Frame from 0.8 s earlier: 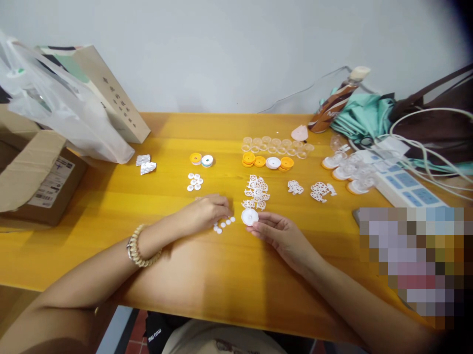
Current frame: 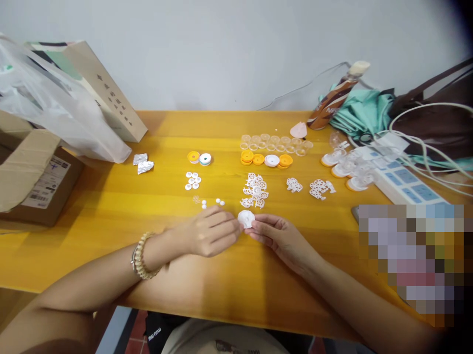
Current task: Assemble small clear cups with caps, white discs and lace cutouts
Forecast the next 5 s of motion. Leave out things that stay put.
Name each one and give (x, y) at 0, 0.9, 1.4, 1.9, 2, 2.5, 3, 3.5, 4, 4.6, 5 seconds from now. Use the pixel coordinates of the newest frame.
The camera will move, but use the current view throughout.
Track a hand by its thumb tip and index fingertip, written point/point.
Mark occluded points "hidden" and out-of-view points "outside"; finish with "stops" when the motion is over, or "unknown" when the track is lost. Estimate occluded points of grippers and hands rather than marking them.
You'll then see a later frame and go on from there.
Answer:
orange round base cap: (247, 155) (247, 155) (247, 155) (247, 155) (247, 155) (248, 154) (229, 203) (236, 207) (243, 217) (244, 220) (246, 223)
left hand: (233, 233)/(239, 232) (230, 235)/(243, 235) (245, 229)/(246, 212) (235, 207)/(237, 198) (232, 191)/(234, 183) (249, 158)/(252, 145) (227, 211)/(236, 193) (233, 214)/(239, 200) (242, 227)/(250, 207) (242, 230)/(252, 210) (243, 233)/(251, 214)

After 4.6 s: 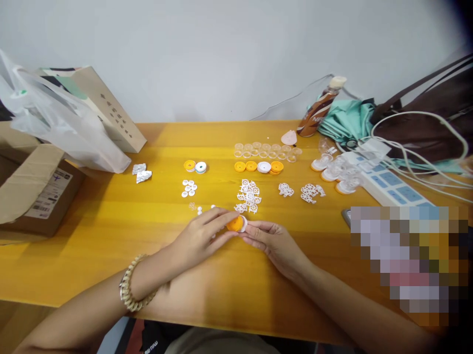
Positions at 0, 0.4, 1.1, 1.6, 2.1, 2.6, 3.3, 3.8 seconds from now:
orange round base cap: (236, 224) (238, 227) (240, 232) (239, 233) (239, 246) (238, 242) stops
small white lace cutout: hidden hidden hidden hidden hidden (313, 195) (289, 200) (267, 204)
left hand: (234, 234)/(242, 214) (235, 237)/(242, 218) (230, 238)/(246, 225) (230, 241)/(250, 233) (237, 252)/(247, 240) (240, 260)/(245, 228) (241, 210)/(241, 212) (239, 209)/(240, 210)
right hand: (248, 227)/(241, 222) (247, 228)/(240, 224) (249, 228)/(246, 230) (249, 228)/(245, 231) (247, 231)/(249, 234) (306, 197)/(313, 196) (287, 197)/(289, 204) (270, 202)/(269, 206)

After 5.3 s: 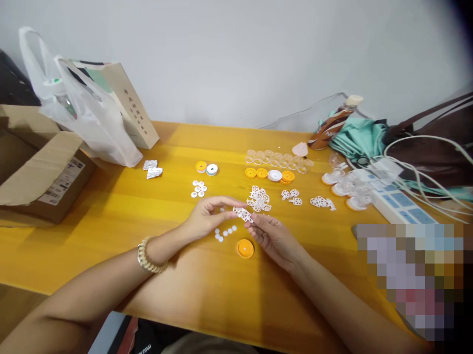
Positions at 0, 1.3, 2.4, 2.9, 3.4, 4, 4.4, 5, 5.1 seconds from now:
white lace cutout: (239, 211) (243, 222) (245, 218) (280, 191) (265, 197) (247, 214) stops
small white lace cutout: (248, 217) (245, 223) (248, 219) (281, 192) (265, 198) hidden hidden hidden hidden
round white lace cutout: hidden hidden hidden (276, 236) (252, 221) (244, 213) (245, 212) stops
left hand: (238, 215)/(243, 206) (246, 223)/(245, 218) (244, 220)/(248, 217) (274, 240)/(278, 236) (254, 227)/(262, 217) (246, 220)/(251, 210) (244, 217)/(247, 208) (247, 222)/(250, 210) (248, 218)/(249, 209)
right hand: (252, 215)/(250, 218) (247, 224)/(248, 228) (253, 219)/(250, 218) (283, 200)/(289, 191) (269, 206)/(272, 196) (254, 219)/(253, 211) stops

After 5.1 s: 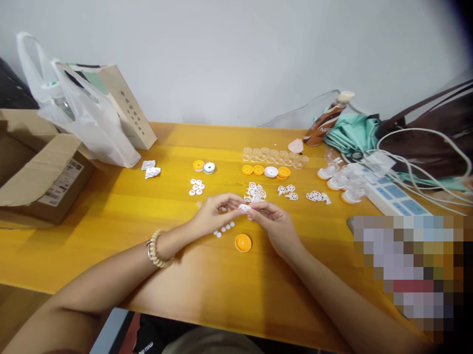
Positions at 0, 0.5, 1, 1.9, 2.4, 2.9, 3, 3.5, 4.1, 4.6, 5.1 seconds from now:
orange round base cap: (243, 243) (243, 243) (245, 243) (245, 230) (245, 219) stops
white lace cutout: (245, 208) (243, 206) (242, 237) (247, 223) (244, 213) (245, 209) (245, 209) (244, 209) hidden hidden hidden
round white lace cutout: (244, 208) (243, 206) (242, 237) (247, 223) (244, 213) stops
small clear cup: (247, 157) (247, 157) (247, 157) (247, 157) (248, 154) (237, 191) (243, 198) (242, 204) (242, 210) stops
left hand: (244, 212)/(245, 204) (244, 207)/(242, 204) (244, 242)/(245, 241) (249, 230)/(254, 226) (249, 157)/(249, 146) (234, 190)/(236, 178) (241, 201)/(243, 187) (247, 213)/(248, 200) (248, 215)/(242, 207) (247, 219)/(244, 211) (247, 219)/(257, 204)
right hand: (249, 211)/(251, 209) (249, 212)/(251, 208) (240, 253)/(239, 237) (241, 239)/(243, 230) (243, 229)/(240, 214) (244, 223)/(238, 212) (244, 223)/(237, 212) (243, 224)/(236, 211) (242, 226)/(236, 215) (242, 232)/(238, 225) (244, 226)/(236, 219)

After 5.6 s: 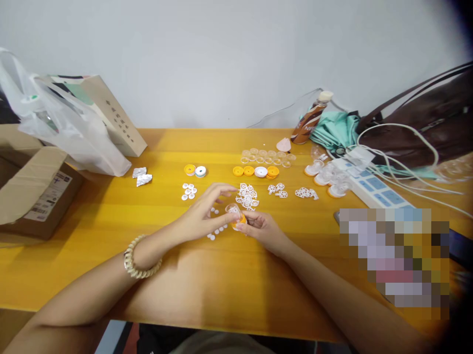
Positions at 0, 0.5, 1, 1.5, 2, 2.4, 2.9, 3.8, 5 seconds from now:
orange round base cap: (239, 222) (239, 222) (238, 223) (237, 226) (238, 225) (239, 228) (236, 230) (301, 176) (303, 169)
round white lace cutout: (235, 214) (235, 214) (235, 216) (232, 220) (232, 216) (232, 220) (236, 229) hidden hidden
small clear cup: (234, 213) (234, 213) (235, 216) (231, 221) (232, 217) (232, 221) (236, 228) (310, 173) (309, 165)
left hand: (235, 218)/(239, 194) (235, 214)/(237, 195) (234, 219)/(244, 211) (234, 223)/(250, 220) (239, 219)/(232, 216) (239, 224)/(232, 220) (243, 239)/(244, 227) (264, 353)/(290, 316) (266, 333)/(283, 317)
right hand: (235, 226)/(228, 221) (235, 227)/(228, 221) (234, 229)/(227, 219) (233, 233)/(227, 223) (232, 232)/(225, 222) (233, 237)/(227, 228) (234, 243)/(233, 231) (300, 174)/(306, 168) (249, 217)/(256, 226)

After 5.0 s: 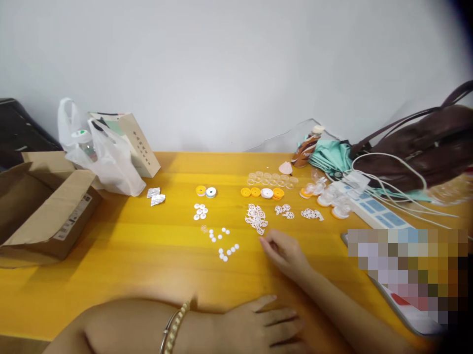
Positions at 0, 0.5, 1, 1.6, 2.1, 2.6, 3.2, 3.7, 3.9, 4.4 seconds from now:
orange cap with center hole: (201, 189) (201, 189) (199, 189) (193, 198) (186, 206) (184, 204) (253, 249) (256, 251) (255, 253) (255, 243)
white ring disc: hidden hidden hidden (197, 214) (254, 250) (258, 253) (258, 253) (258, 253) hidden hidden
left hand: outside/(303, 350) (207, 193)/(205, 181) (203, 191)/(202, 181) (197, 217)/(195, 216) (251, 249)/(250, 250) (192, 207)/(188, 198) (255, 258)/(256, 249) (256, 258)/(258, 250) (259, 263)/(260, 248) (252, 243)/(252, 245)
right hand: (261, 238)/(267, 248) (256, 242)/(272, 253) (257, 241)/(271, 252) (257, 240)/(270, 252) (264, 232)/(276, 245) (264, 232)/(276, 245) (266, 231)/(277, 246) (265, 232)/(275, 246) (265, 232)/(276, 246) (257, 247)/(256, 235)

